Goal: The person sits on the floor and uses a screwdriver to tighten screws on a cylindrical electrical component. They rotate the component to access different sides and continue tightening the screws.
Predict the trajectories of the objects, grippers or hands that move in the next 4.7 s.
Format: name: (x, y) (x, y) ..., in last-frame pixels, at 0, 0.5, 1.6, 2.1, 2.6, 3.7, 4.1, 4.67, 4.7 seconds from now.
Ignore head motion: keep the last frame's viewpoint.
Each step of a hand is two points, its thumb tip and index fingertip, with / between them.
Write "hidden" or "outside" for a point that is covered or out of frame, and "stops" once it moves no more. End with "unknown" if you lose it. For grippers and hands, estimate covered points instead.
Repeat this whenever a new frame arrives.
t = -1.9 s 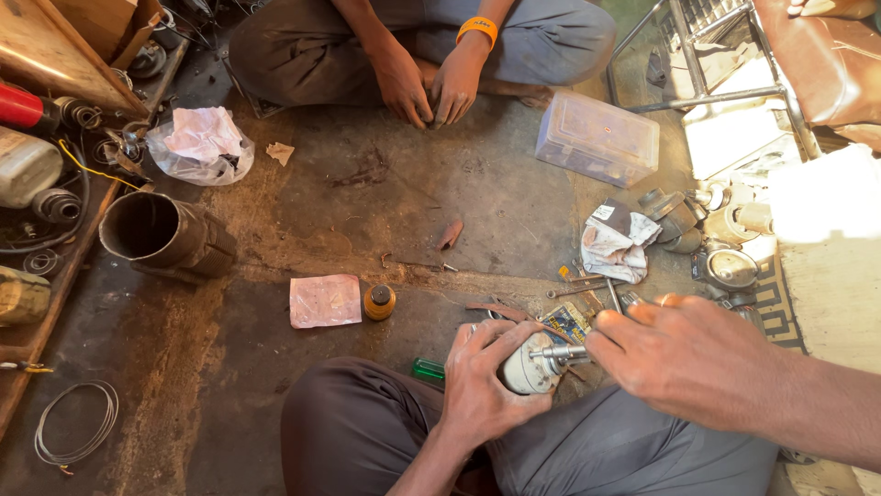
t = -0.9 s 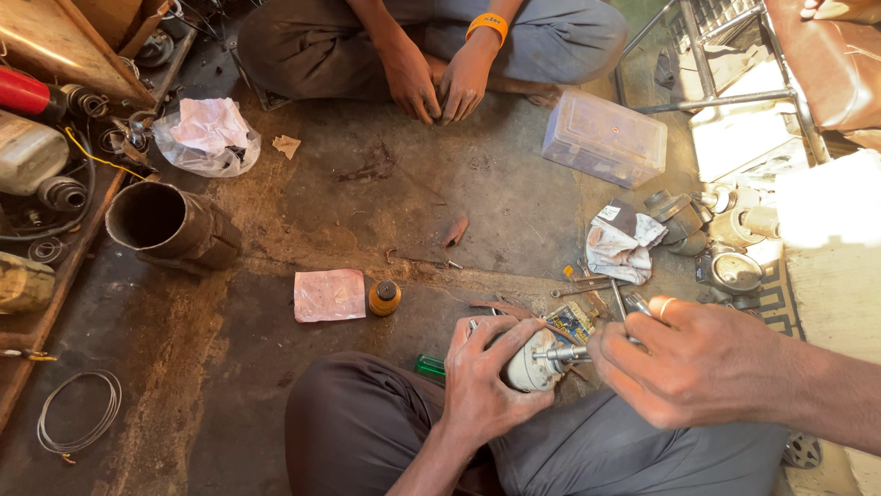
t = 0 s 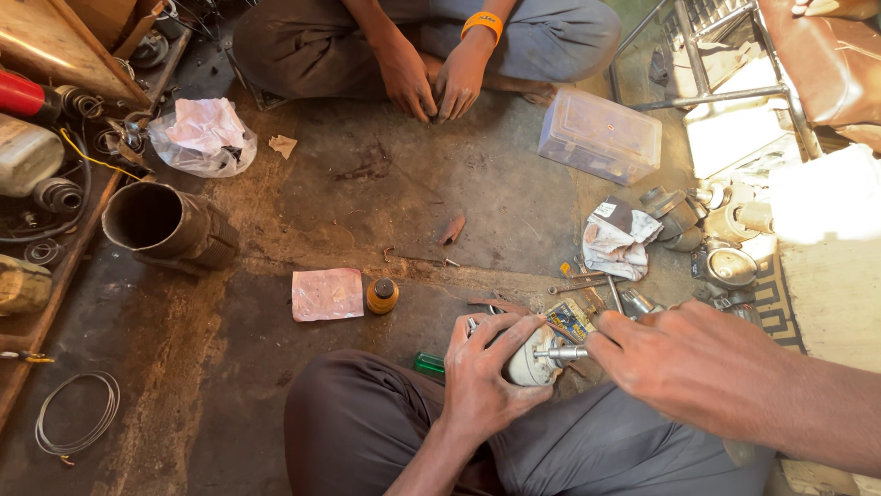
metal socket screwdriver: (578, 353) (580, 350) (579, 342) (576, 336) (581, 335) (581, 335) (575, 338) stops
right hand: (653, 371)/(630, 345) (645, 366)/(627, 338) (642, 353)/(627, 331) (631, 344)/(609, 319) (640, 345)/(630, 326) (640, 349)/(628, 328) (640, 352)/(604, 318) (637, 360)/(609, 330) (639, 360)/(611, 333)

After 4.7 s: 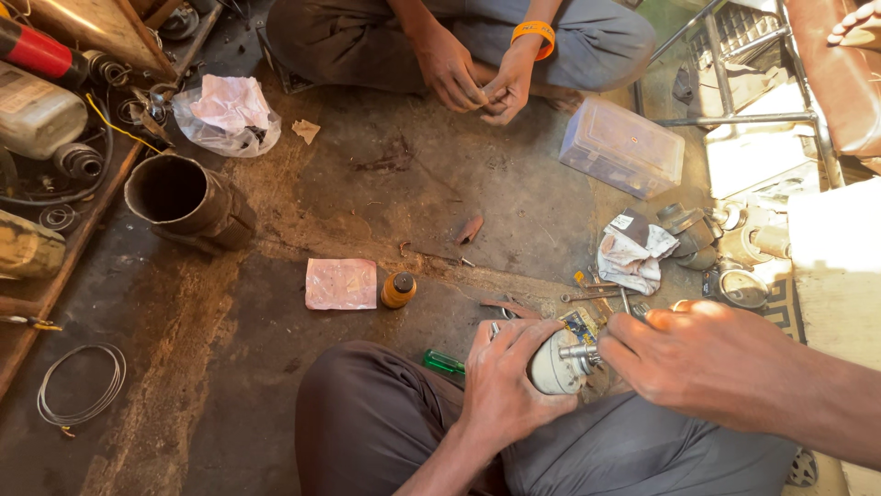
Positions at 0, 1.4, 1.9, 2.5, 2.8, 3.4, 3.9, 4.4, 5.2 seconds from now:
grey cylindrical starter motor: (555, 364) (546, 360) (562, 378) (571, 386) (572, 387) (566, 384) (566, 387) stops
left hand: (567, 393)/(555, 323) (558, 389)/(552, 324) (567, 413)/(574, 337) (580, 419)/(579, 337) (581, 418)/(583, 342) (563, 418)/(576, 343) (564, 415)/(577, 344) (566, 418)/(578, 346) (562, 424)/(578, 352)
right hand: (657, 370)/(630, 341) (624, 465)/(618, 443) (581, 479)/(581, 455) (580, 418)/(588, 348) (585, 418)/(594, 349) (595, 390)/(591, 367) (593, 394)/(596, 365) (597, 393)/(595, 359) (591, 407)/(602, 391)

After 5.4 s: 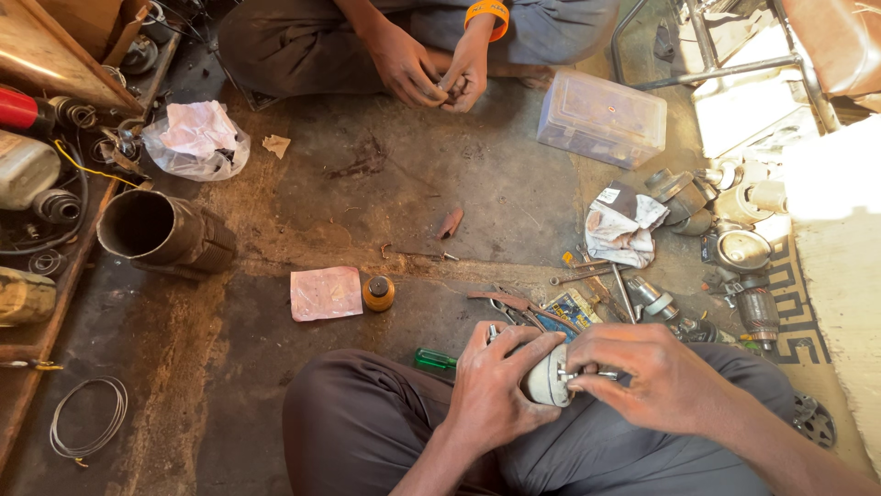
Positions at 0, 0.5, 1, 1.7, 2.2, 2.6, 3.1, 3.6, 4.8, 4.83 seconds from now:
left hand: (553, 407)/(559, 336) (553, 407)/(559, 334) (555, 399)/(557, 331) (555, 399)/(553, 328) (558, 398)/(554, 328) (559, 401)/(555, 330) (555, 395)/(552, 325) (588, 427)/(561, 328) (586, 415)/(557, 325) (586, 414)/(556, 324)
right hand: (576, 389)/(574, 367) (576, 380)/(578, 370) (581, 370)/(570, 354) (576, 373)/(576, 349) (572, 375)/(569, 354) (575, 369)/(565, 359) (580, 372)/(580, 351) (576, 378)/(571, 359) (588, 374)/(576, 354) (586, 373)/(577, 353)

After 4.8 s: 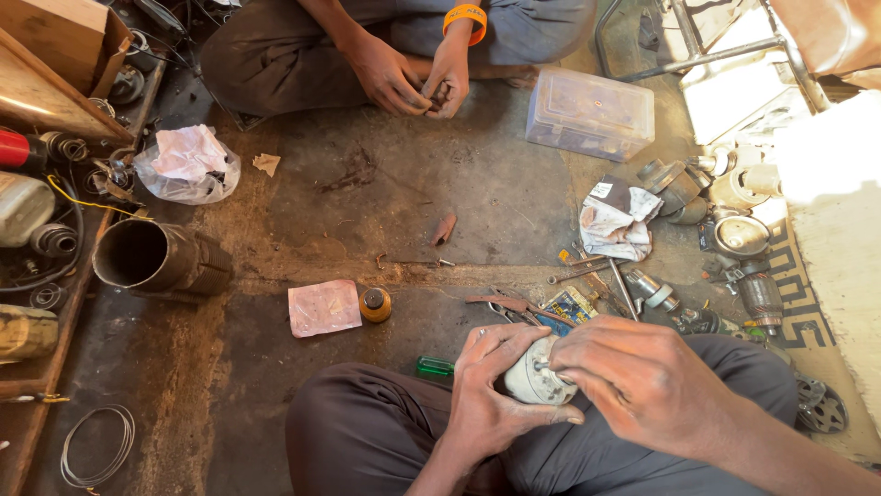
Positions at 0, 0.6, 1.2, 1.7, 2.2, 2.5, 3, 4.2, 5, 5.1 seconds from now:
left hand: (578, 419)/(544, 330) (577, 414)/(539, 329) (578, 410)/(538, 331) (567, 401)/(537, 332) (572, 398)/(535, 327) (569, 398)/(537, 326) (560, 393)/(537, 327) (574, 420)/(546, 345) (574, 424)/(550, 348) (574, 422)/(551, 351)
right hand: (575, 378)/(563, 358) (565, 372)/(550, 357) (561, 375)/(547, 360) (557, 378)/(543, 356) (577, 383)/(533, 362) (570, 371)/(539, 346) (555, 375)/(552, 348) (560, 376)/(557, 364) (554, 381)/(554, 360) (556, 383)/(545, 355)

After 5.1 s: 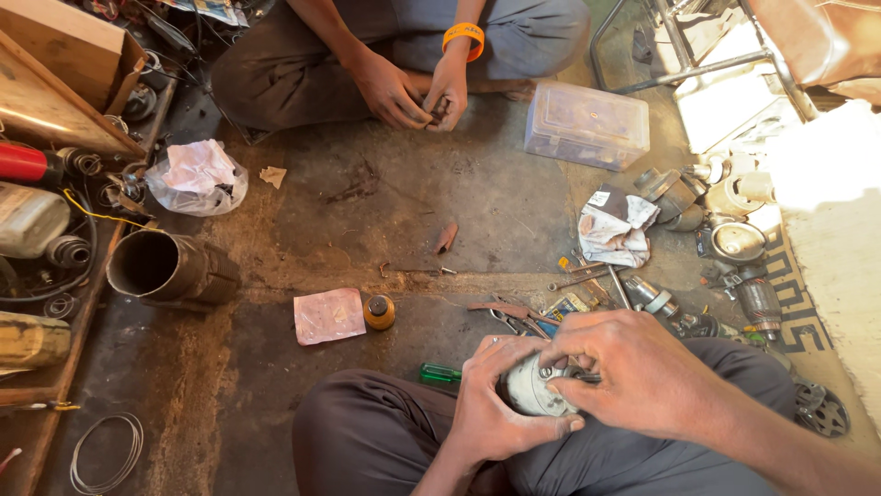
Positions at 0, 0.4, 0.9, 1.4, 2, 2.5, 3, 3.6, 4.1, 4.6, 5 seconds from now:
grey cylindrical starter motor: (538, 387) (537, 378) (533, 377) (538, 390) (566, 434) (541, 375) (519, 324) (523, 319) (526, 321) (531, 326) (534, 325)
left hand: (575, 425)/(552, 355) (564, 405)/(546, 341) (555, 420)/(540, 344) (546, 413)/(541, 354) (588, 434)/(582, 390) (553, 379)/(545, 334) (547, 339)/(535, 289) (553, 344)/(526, 283) (549, 340)/(522, 283) (553, 347)/(526, 283) (557, 350)/(529, 287)
right hand: (556, 386)/(545, 359) (563, 376)/(557, 346) (568, 365)/(563, 330) (549, 367)/(537, 347) (576, 419)/(558, 381) (523, 346)/(508, 340) (518, 306)/(512, 287) (539, 311)/(530, 291) (548, 317)/(533, 302) (555, 327)/(537, 306) (549, 331)/(536, 296)

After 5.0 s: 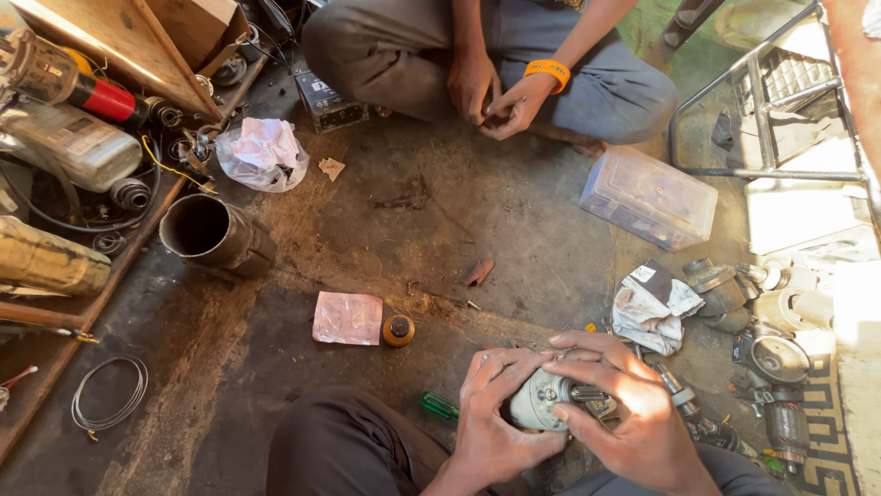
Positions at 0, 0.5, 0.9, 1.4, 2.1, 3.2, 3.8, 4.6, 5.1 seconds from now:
grey cylindrical starter motor: (541, 400) (538, 398) (539, 400) (541, 403) (546, 407) (553, 421) (550, 416) stops
left hand: (558, 431)/(546, 358) (556, 431)/(543, 357) (558, 435)/(546, 361) (562, 431)/(547, 362) (569, 439)/(554, 369) (569, 460)/(566, 384) (570, 456)/(565, 378) (569, 454)/(563, 372) (567, 451)/(558, 374)
right hand: (555, 411)/(551, 372) (568, 402)/(565, 374) (569, 403)/(569, 376) (561, 410)/(556, 388) (572, 404)/(573, 376) (571, 421)/(570, 401) (571, 417)/(560, 396) (573, 415)/(561, 392) (566, 417)/(561, 394)

